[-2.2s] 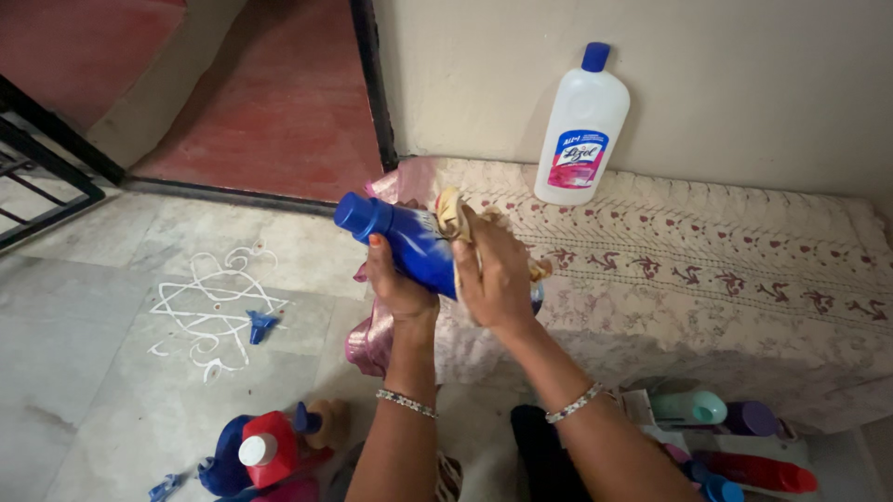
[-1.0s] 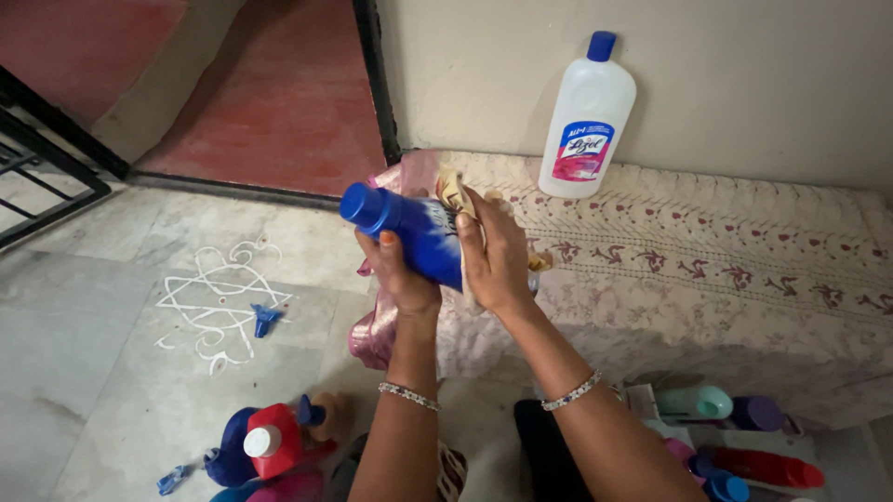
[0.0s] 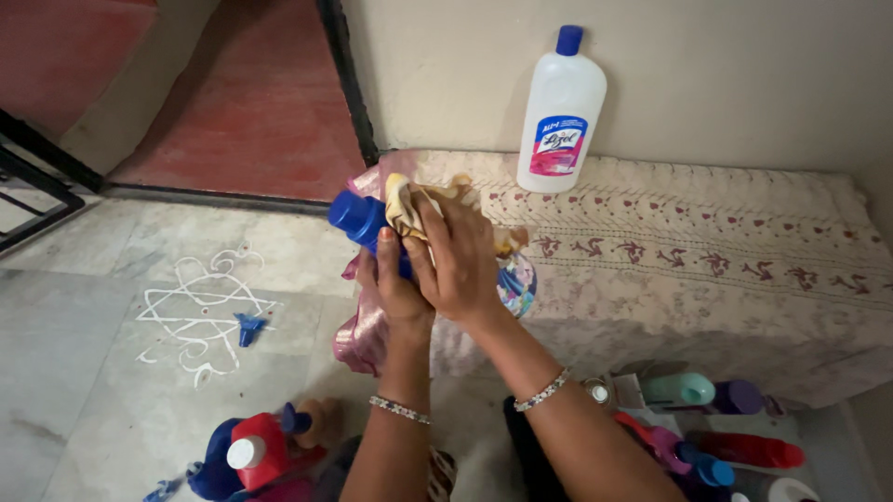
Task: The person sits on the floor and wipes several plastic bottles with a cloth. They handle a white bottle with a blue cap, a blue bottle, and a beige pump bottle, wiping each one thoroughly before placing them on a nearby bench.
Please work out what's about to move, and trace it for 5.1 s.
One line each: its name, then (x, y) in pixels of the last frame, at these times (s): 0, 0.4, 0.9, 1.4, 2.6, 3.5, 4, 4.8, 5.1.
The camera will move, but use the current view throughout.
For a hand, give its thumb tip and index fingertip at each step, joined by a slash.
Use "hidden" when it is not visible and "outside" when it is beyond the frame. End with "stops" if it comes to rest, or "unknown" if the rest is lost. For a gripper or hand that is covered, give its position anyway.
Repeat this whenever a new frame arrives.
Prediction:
blue fabric conditioner bottle: (433, 255) (427, 254) (423, 247) (422, 250) (420, 251) (414, 228) (407, 233) (403, 234) (395, 234)
yellow patterned wiping cloth: (441, 211) (445, 210) (463, 215) (486, 216) (453, 210) (445, 211) (440, 211) (460, 203) (468, 204)
left hand: (384, 232)/(393, 214) (375, 236)/(386, 217) (362, 232)/(376, 207) (350, 236)/(372, 209) (377, 236)/(365, 204) (371, 220)/(368, 205) (371, 223)/(368, 208) (375, 228)/(359, 211) (367, 232)/(353, 208)
right hand: (408, 236)/(420, 190) (415, 235)/(426, 192) (461, 231)/(463, 197) (495, 226)/(494, 204) (445, 219)/(446, 193) (404, 262)/(438, 187) (406, 255)/(408, 204) (444, 223)/(447, 185) (467, 211)/(469, 179)

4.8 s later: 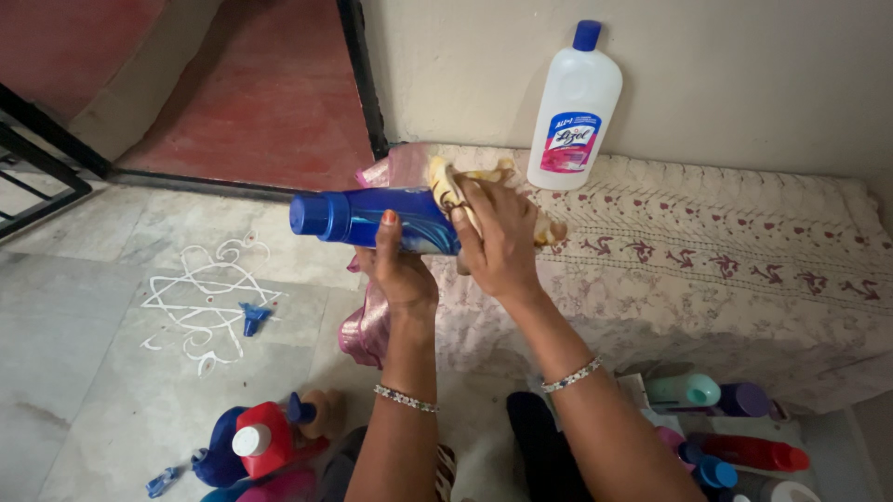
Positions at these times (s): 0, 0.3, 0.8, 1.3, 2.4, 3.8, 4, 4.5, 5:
blue fabric conditioner bottle: (416, 224) (407, 224) (405, 225) (415, 225) (460, 230) (423, 230) (422, 230) (426, 234) (437, 238)
yellow patterned wiping cloth: (474, 194) (482, 196) (492, 198) (482, 198) (469, 189) (476, 204) (489, 207) (504, 208) (488, 205)
left hand: (389, 218)/(372, 201) (381, 221)/(367, 197) (373, 233)/(363, 200) (397, 230)/(371, 189) (413, 226)/(424, 192) (364, 223)/(384, 196) (357, 225)/(379, 193) (356, 228)/(377, 197) (377, 229)/(396, 199)
right hand: (458, 214)/(462, 176) (481, 203)/(484, 171) (495, 196)/(493, 175) (488, 196)/(484, 177) (436, 227)/(452, 177) (473, 218)/(478, 180) (489, 218)/(494, 185) (509, 214)/(509, 190) (492, 211)/(490, 188)

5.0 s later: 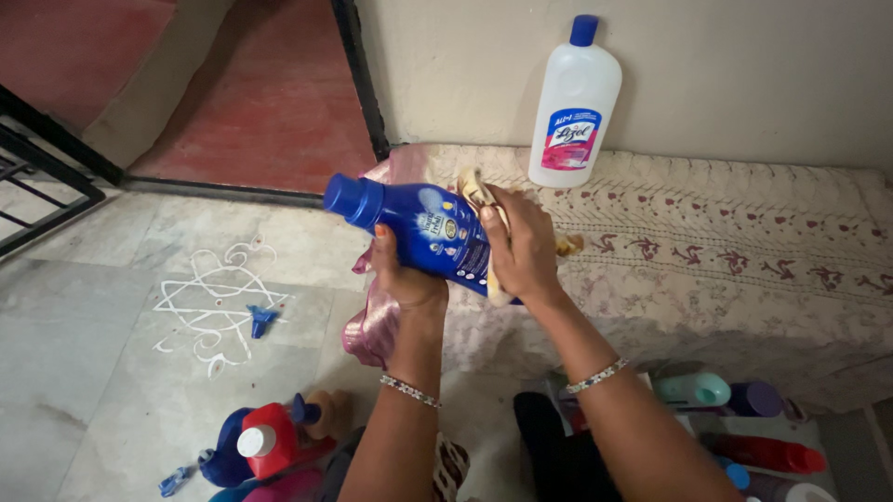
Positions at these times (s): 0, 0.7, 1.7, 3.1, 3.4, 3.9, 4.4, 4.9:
blue fabric conditioner bottle: (435, 237) (435, 224) (445, 220) (407, 226) (409, 227) (420, 229) (433, 229) (444, 210)
yellow patterned wiping cloth: (484, 204) (469, 191) (466, 183) (494, 205) (486, 204) (484, 214) (474, 209) (483, 200)
left hand: (375, 230)/(394, 200) (396, 204)/(395, 180) (448, 210)/(434, 190) (327, 229)/(348, 194) (336, 231)/(359, 196) (362, 231)/(378, 173) (371, 230)/(385, 169) (398, 197)/(395, 181)
right hand: (488, 209)/(486, 187) (465, 200)/(473, 163) (461, 207)/(476, 163) (505, 208)/(503, 191) (499, 211)/(497, 198) (479, 222)/(474, 195) (453, 294)/(473, 188) (452, 255)/(484, 170)

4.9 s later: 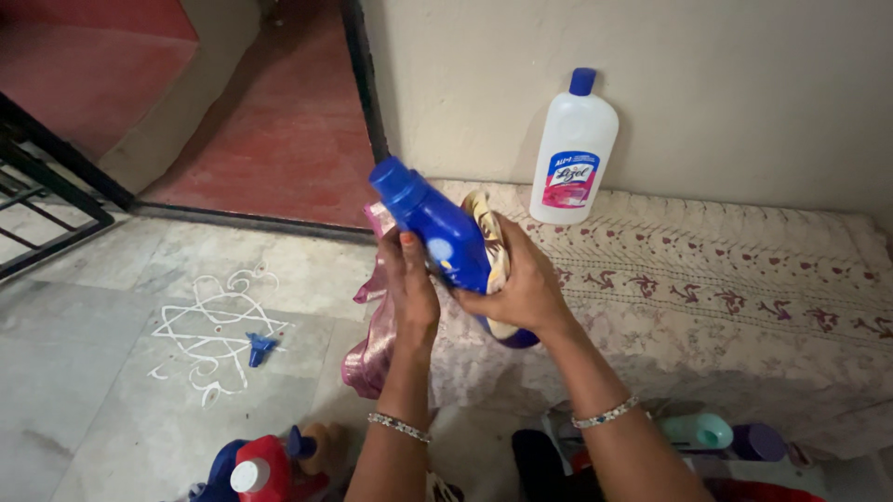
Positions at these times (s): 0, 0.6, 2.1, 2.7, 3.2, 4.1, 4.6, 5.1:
blue fabric conditioner bottle: (452, 248) (429, 243) (431, 242) (430, 242) (429, 241) (424, 239) (427, 243) (437, 246)
yellow patterned wiping cloth: (490, 240) (469, 233) (505, 225) (501, 226) (488, 219) (472, 221) (476, 224) (500, 232)
left hand: (409, 234)/(406, 218) (431, 238)/(413, 218) (400, 255)/(415, 223) (399, 257)/(416, 226) (406, 256)/(422, 224) (406, 253)/(425, 227) (407, 259)/(423, 228) (411, 260)/(424, 233)
right hand: (458, 292)/(491, 212) (458, 268)/(471, 216) (513, 231)/(518, 208) (507, 233)/(507, 212) (479, 239)/(488, 206) (458, 256)/(471, 211) (474, 249)/(484, 211) (513, 236)/(511, 215)

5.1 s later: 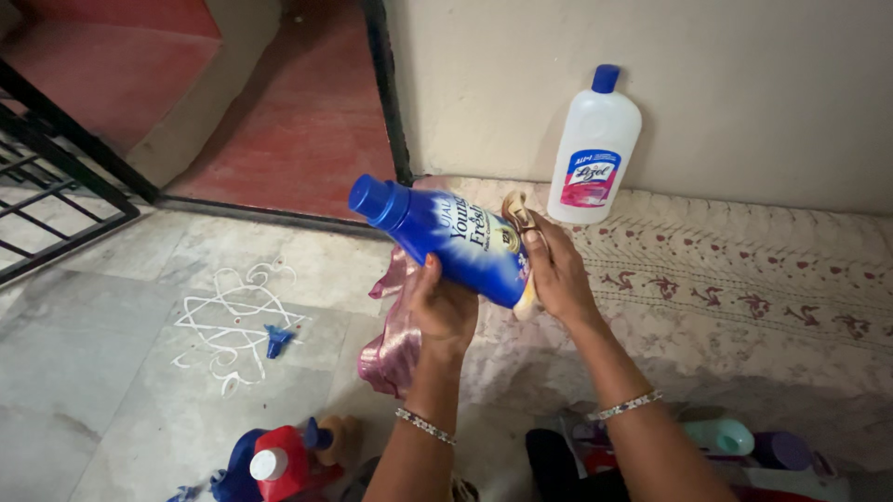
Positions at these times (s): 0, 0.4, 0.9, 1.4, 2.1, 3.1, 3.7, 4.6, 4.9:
blue fabric conditioner bottle: (455, 241) (458, 246) (447, 231) (431, 236) (435, 230) (427, 237) (426, 237) (432, 225) (425, 230)
yellow patterned wiping cloth: (519, 227) (539, 228) (550, 221) (536, 223) (512, 214) (498, 215) (518, 216) (531, 222) (521, 216)
left hand: (429, 254)/(443, 227) (419, 259)/(436, 224) (393, 249)/(417, 221) (392, 256)/(411, 219) (409, 252)/(429, 222) (390, 258)/(414, 225) (390, 255)/(407, 221) (388, 248)/(409, 223) (402, 249)/(429, 226)
right hand: (532, 232)/(530, 210) (547, 229)/(543, 220) (556, 223)/(556, 208) (539, 227)/(545, 210) (495, 229)/(507, 201) (477, 237)/(493, 200) (516, 226)/(526, 199) (533, 227)/(541, 209) (518, 232)/(533, 207)

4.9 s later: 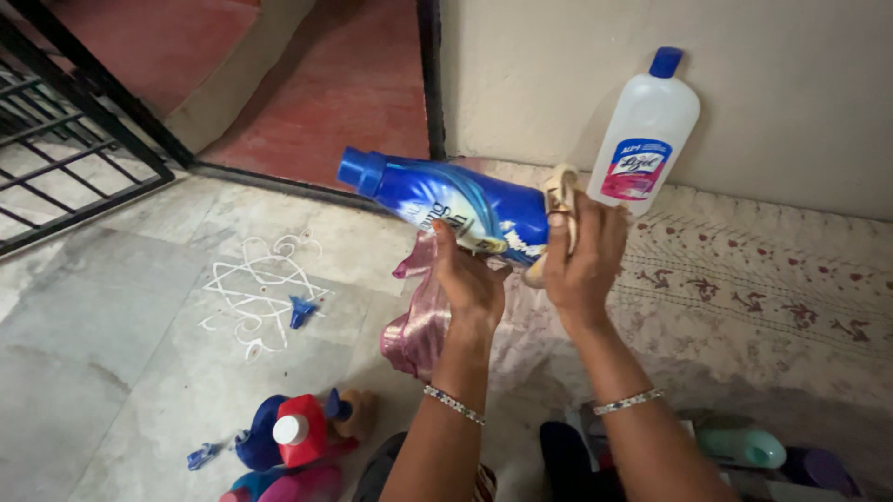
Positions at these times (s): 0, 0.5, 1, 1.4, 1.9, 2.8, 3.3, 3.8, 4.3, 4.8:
blue fabric conditioner bottle: (458, 209) (443, 207) (442, 205) (448, 206) (450, 209) (485, 211) (486, 209) (488, 219) (536, 232) (541, 226)
yellow patterned wiping cloth: (562, 201) (551, 201) (538, 201) (540, 199) (539, 201) (576, 221) (570, 216) (587, 224) (622, 243) (632, 250)
left hand: (435, 227)/(460, 206) (470, 222)/(453, 203) (474, 219)/(463, 197) (478, 222)/(477, 200) (494, 230)/(483, 205) (514, 252)/(492, 206) (521, 255)/(511, 218) (511, 263)/(507, 217) (585, 281)/(551, 234) (595, 275)/(560, 230)
right hand: (558, 217)/(575, 192) (530, 223)/(552, 191) (498, 234)/(516, 190) (501, 236)/(508, 193) (523, 222)/(528, 186) (585, 216)/(571, 206) (579, 220)/(570, 197) (583, 223)/(572, 208) (622, 226)/(591, 231) (632, 231)/(617, 227)

